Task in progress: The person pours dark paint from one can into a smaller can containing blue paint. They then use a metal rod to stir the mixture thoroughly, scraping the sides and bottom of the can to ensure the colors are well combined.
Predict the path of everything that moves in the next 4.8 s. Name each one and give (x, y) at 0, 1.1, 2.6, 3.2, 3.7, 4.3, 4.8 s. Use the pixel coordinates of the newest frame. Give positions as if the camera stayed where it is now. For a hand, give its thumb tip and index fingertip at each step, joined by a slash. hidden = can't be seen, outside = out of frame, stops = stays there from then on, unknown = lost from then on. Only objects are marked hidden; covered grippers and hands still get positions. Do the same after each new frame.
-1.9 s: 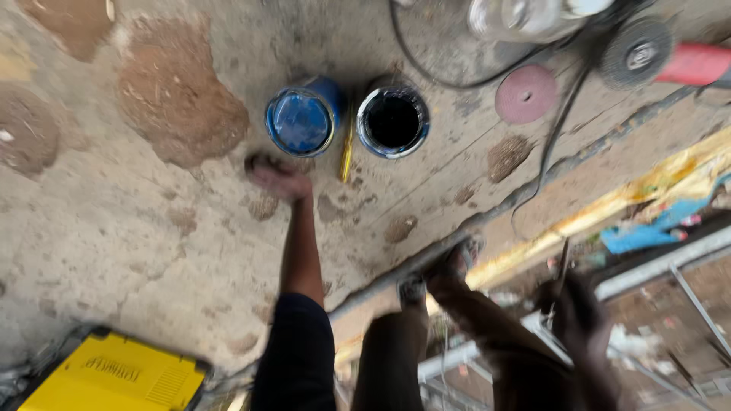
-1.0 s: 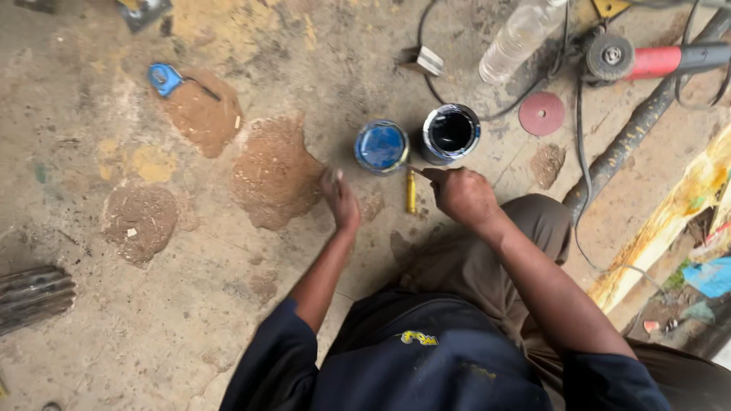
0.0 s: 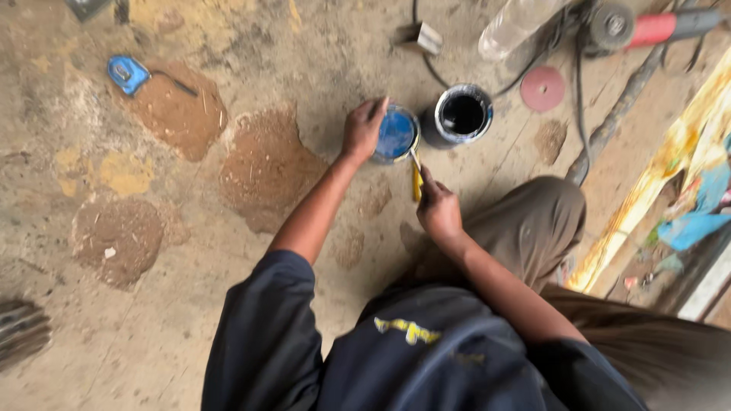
small blue paint can: (394, 134) (398, 147) (400, 134) (400, 132) (402, 134) (398, 137) (401, 147)
thin metal rod: (419, 167) (421, 172) (428, 162) (431, 142) (432, 151) hidden hidden
left hand: (385, 110)/(384, 119) (380, 111)/(382, 112) (384, 103)/(389, 118) (391, 101)/(391, 113) stops
right hand: (430, 195)/(425, 169) (423, 195)/(427, 166) (437, 185)/(433, 153) (438, 150)/(438, 149) (439, 156)/(434, 140) (426, 143)/(431, 142) (415, 151)/(415, 146)

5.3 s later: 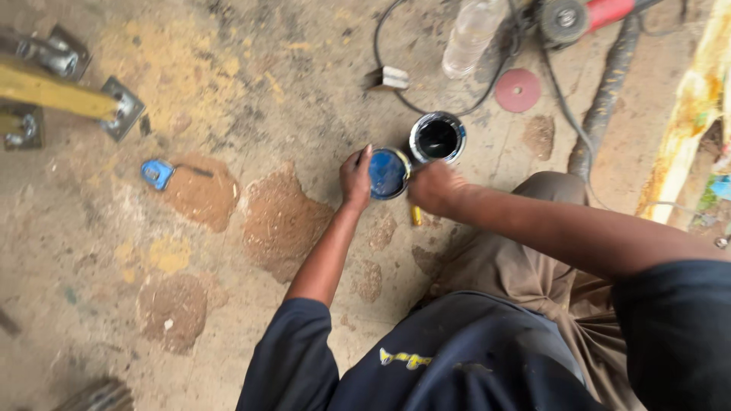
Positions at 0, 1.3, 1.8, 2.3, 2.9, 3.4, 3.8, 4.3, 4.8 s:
small blue paint can: (386, 174) (390, 174) (389, 177) (395, 170) (401, 176) stops
thin metal rod: hidden (421, 178) (422, 187) (433, 189) (422, 195) (419, 195) (415, 195) (421, 204) hidden
left hand: (367, 148)/(372, 152) (372, 145)/(379, 152) (358, 148)/(376, 151) (363, 157)/(370, 161) (390, 147)/(392, 147) (390, 147)/(393, 153) (390, 147)/(392, 154) (394, 149)/(392, 159) (396, 148)/(393, 147)
right hand: (422, 193)/(423, 188) (436, 188)/(432, 185) (438, 204)/(422, 184) (438, 206)/(433, 185) (433, 200)/(435, 198) (423, 198)/(428, 198) (425, 203)/(434, 205) (434, 213)/(428, 203) (415, 199)/(421, 202)

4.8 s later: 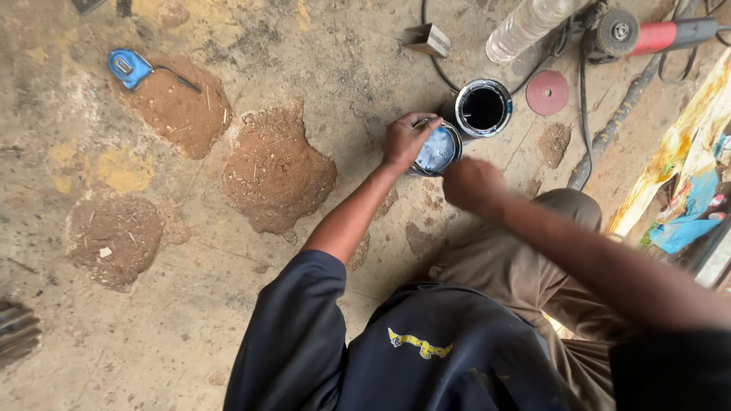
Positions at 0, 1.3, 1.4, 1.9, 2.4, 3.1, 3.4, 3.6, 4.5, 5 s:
small blue paint can: (435, 150) (440, 132) (436, 139) (424, 156) (428, 156) (436, 167) (432, 167) stops
thin metal rod: hidden (423, 166) (445, 192) (504, 200) (507, 194) (504, 201) (498, 201) (496, 201) (471, 179) (464, 173)
left hand: (440, 116)/(434, 114) (433, 103)/(426, 109) (430, 102)/(425, 109) (415, 155)/(399, 134) (436, 186)/(406, 125) (441, 197)/(423, 141) (441, 197)/(415, 143) (440, 202)/(413, 143) (417, 145)/(416, 136) (418, 145)/(418, 137)
right hand: (449, 178)/(452, 182) (430, 193)/(429, 172) (444, 203)/(442, 179) (500, 218)/(509, 205) (502, 211)/(509, 197) (498, 218)/(506, 202) (502, 228)/(504, 203) (503, 227)/(504, 204) (494, 194)/(480, 180) (483, 185)/(481, 182)

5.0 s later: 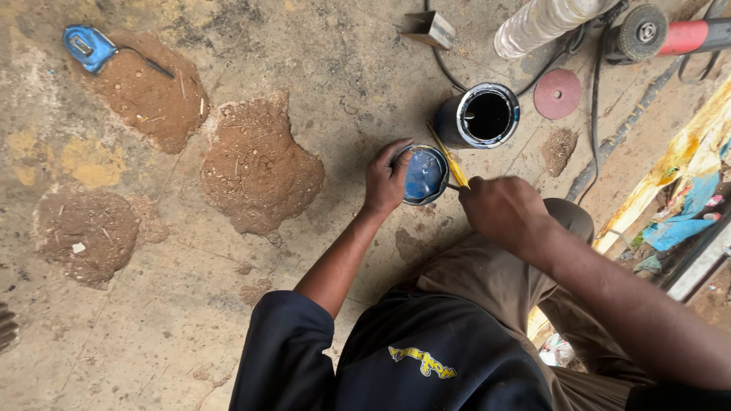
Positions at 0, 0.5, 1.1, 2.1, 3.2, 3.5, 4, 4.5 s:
thin metal rod: (456, 187) (456, 192) hidden (462, 209) (454, 210) (459, 207) (451, 191) (455, 197)
left hand: (410, 152)/(410, 140) (404, 152)/(411, 142) (410, 151)/(412, 141) (421, 157)/(425, 149) (430, 156)/(431, 144) (431, 149)/(431, 138) (428, 141)/(429, 131) (425, 148)/(425, 138)
right hand: (475, 203)/(473, 198) (472, 208)/(476, 210) (459, 193)/(464, 193) (484, 237)/(467, 211) (465, 230)/(465, 213) (470, 222)/(467, 213) (468, 209)/(468, 204) (474, 207)/(471, 208)

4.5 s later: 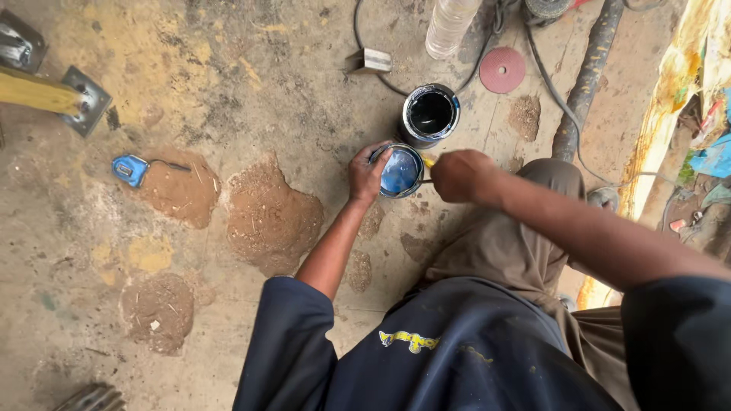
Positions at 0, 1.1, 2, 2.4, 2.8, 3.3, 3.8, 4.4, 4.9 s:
small blue paint can: (397, 170) (402, 176) (393, 155) (402, 155) (385, 167) (395, 156) (393, 161) (398, 152) (399, 158)
thin metal rod: (427, 180) (436, 194) (443, 178) (441, 164) (433, 128) (439, 188) (426, 184) (432, 177) (432, 179)
left hand: (389, 149)/(388, 142) (391, 152)/(391, 143) (364, 148)/(367, 144) (377, 123)/(391, 119) (365, 158)/(356, 148) (379, 144)/(377, 137) (376, 131)/(384, 129) (374, 133)/(379, 134) (378, 134)/(381, 135)
right hand: (446, 183)/(447, 186) (454, 202)/(446, 192) (451, 194)/(452, 182) (439, 179)/(432, 174) (434, 151)/(432, 150) (453, 204)/(448, 190) (438, 192)/(433, 186) (443, 195)/(440, 186) (434, 176)/(439, 178)

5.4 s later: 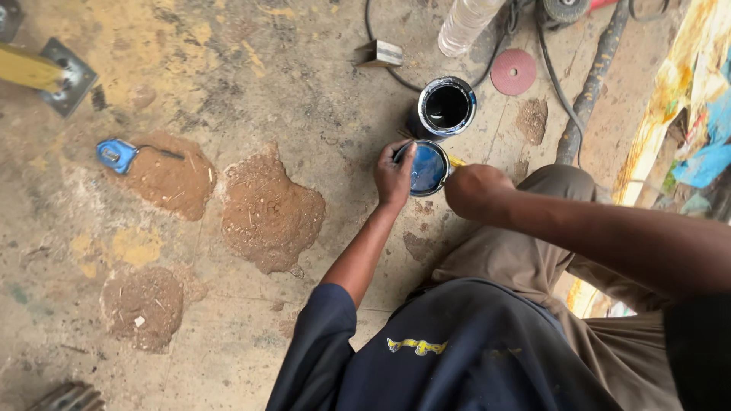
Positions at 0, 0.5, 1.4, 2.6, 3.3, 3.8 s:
thin metal rod: (454, 192) (455, 194) (451, 180) (461, 188) (459, 180) (461, 177)
left hand: (412, 146)/(409, 143) (410, 150)/(408, 147) (403, 143)/(402, 142) (394, 149)/(386, 148) (390, 158)/(399, 161) (393, 160)/(397, 162)
right hand: (459, 197)/(461, 198) (475, 215)/(462, 194) (464, 184)/(453, 180) (478, 203)/(470, 203) (477, 196)/(471, 195) (484, 212)/(469, 178)

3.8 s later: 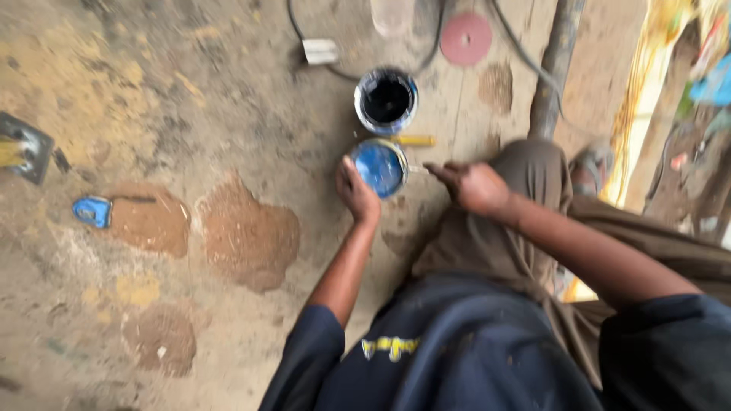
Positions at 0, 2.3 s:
small blue paint can: (378, 169) (359, 157)
thin metal rod: (420, 169) (420, 145)
left hand: (349, 164)/(357, 163) (342, 122)/(339, 124)
right hand: (451, 201)/(428, 169) (462, 153)/(456, 151)

